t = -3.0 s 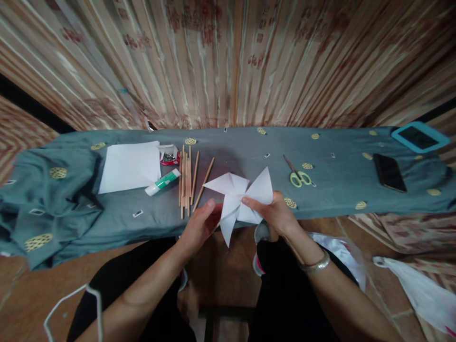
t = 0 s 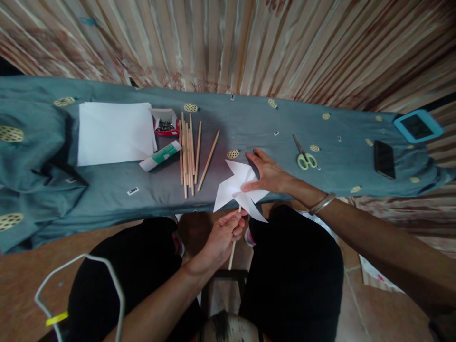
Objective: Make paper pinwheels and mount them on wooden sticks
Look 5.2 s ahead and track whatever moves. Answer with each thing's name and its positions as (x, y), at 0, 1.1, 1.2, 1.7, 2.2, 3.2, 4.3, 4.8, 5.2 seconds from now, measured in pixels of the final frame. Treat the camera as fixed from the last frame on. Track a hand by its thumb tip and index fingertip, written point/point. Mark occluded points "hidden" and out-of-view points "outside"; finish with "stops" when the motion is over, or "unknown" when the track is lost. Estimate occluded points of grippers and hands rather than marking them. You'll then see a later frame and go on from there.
white paper pinwheel on a wooden stick: (241, 189) (240, 189) (241, 189) (241, 189) (241, 188) (239, 173) (249, 113) (243, 110) (246, 121)
left hand: (247, 215)/(247, 216) (249, 214)/(248, 216) (249, 213)/(248, 216) (248, 215)/(248, 217) (248, 213)/(248, 217) (244, 197)/(244, 204) (255, 149)/(248, 148) (247, 152)/(239, 148) (245, 158)/(237, 154)
right hand: (241, 190)/(244, 154) (241, 191)/(246, 154) (242, 190)/(246, 155) (241, 190)/(245, 155) (241, 190)/(246, 155) (241, 173)/(254, 136) (254, 162)/(244, 172) (227, 184)/(229, 188) (280, 146)/(276, 149)

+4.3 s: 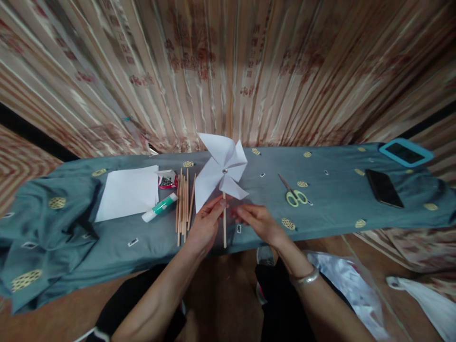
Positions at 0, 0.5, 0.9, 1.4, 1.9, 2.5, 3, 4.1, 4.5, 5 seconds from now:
white paper pinwheel on a wooden stick: (224, 173) (222, 169) (227, 176) (247, 192) (245, 192) (246, 193) (246, 193) (246, 193) (238, 184) (239, 184)
left hand: (230, 201)/(229, 198) (226, 202)/(224, 197) (227, 206)/(224, 201) (246, 224)/(243, 219) (245, 225)/(245, 222) (244, 226)/(246, 222) (245, 226)/(248, 226) (246, 225)/(247, 224) (236, 217)/(235, 212) (234, 218)/(232, 212)
right hand: (235, 209)/(232, 217) (213, 231)/(218, 234) (255, 195)/(255, 195) (248, 194)/(248, 189) (245, 192)/(247, 177) (245, 191)/(247, 182) (244, 192)/(247, 184) (246, 192)/(246, 185) (263, 186)/(271, 171) (255, 194)/(248, 189)

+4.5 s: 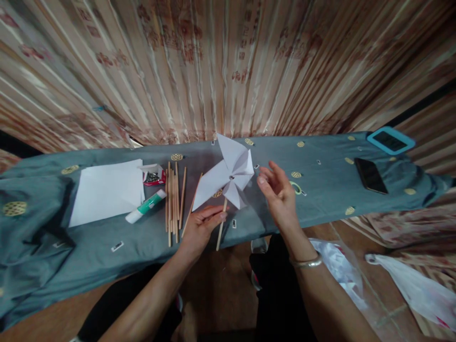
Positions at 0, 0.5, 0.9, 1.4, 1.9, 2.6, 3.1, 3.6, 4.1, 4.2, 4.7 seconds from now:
white paper pinwheel on a wooden stick: (231, 178) (233, 178) (233, 179) (232, 178) (226, 175) (229, 177) (226, 174) stops
left hand: (230, 213)/(229, 208) (228, 215)/(226, 208) (225, 214)/(225, 208) (225, 215)/(225, 209) (220, 210)/(217, 204) (221, 212)/(219, 207) (222, 216)/(218, 206) (220, 213)/(220, 204) (223, 214)/(220, 202) (223, 213)/(219, 202) (222, 212)/(217, 207)
right hand: (259, 179)/(266, 162) (249, 188)/(242, 183) (244, 194)/(243, 193) (260, 187)/(254, 168) (239, 201)/(232, 193) (266, 193)/(260, 171) (254, 196)/(246, 179) (232, 214)/(222, 206) (256, 195)/(251, 176) (253, 197)/(245, 181) (240, 218)/(227, 214)

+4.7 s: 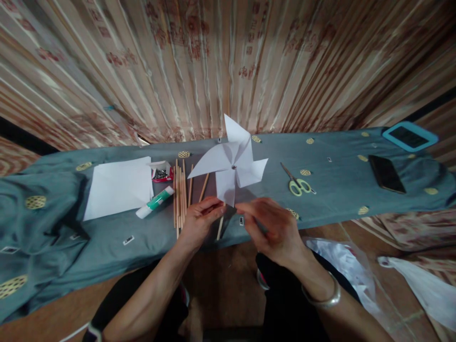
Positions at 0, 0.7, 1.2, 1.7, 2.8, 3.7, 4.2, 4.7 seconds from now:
white paper pinwheel on a wooden stick: (233, 168) (239, 172) (227, 160) (232, 148) (238, 154) (244, 153) (246, 152) (253, 142)
left hand: (230, 209)/(224, 204) (234, 213)/(231, 202) (226, 206)/(221, 195) (229, 207)/(224, 199) (234, 213)/(227, 206) (246, 210)/(244, 204) (250, 209)/(246, 205) (245, 217)/(240, 206)
right hand: (249, 214)/(235, 210) (268, 195)/(260, 173) (259, 196)/(262, 177) (219, 221)/(222, 229) (256, 199)/(249, 179) (240, 205)/(235, 203) (240, 198)/(240, 199) (247, 184)/(245, 186)

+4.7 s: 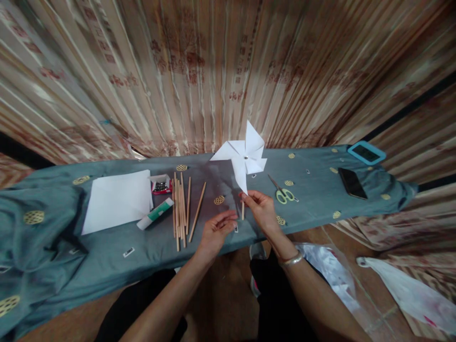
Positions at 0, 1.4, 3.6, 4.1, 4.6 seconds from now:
white paper pinwheel on a wooden stick: (245, 159) (285, 147) hidden hidden (293, 159)
left hand: (241, 223)/(235, 214) (241, 227)/(239, 218) (239, 231)/(241, 227) (239, 232)/(242, 226) (240, 238)/(245, 229)
right hand: (241, 195)/(239, 197) (291, 175)/(289, 177) unknown

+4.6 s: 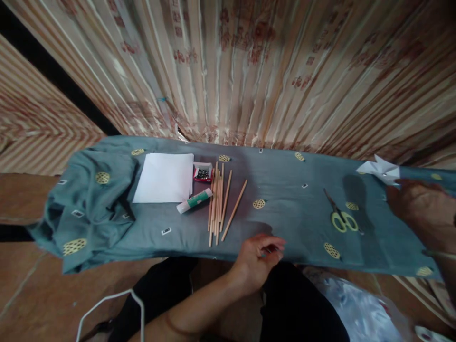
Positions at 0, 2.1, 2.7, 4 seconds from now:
square sheet of white paper: hidden hidden (268, 217) (278, 217)
left hand: (282, 255)/(289, 247) (268, 259)/(276, 257) (252, 244)/(260, 230) (258, 227)/(266, 216)

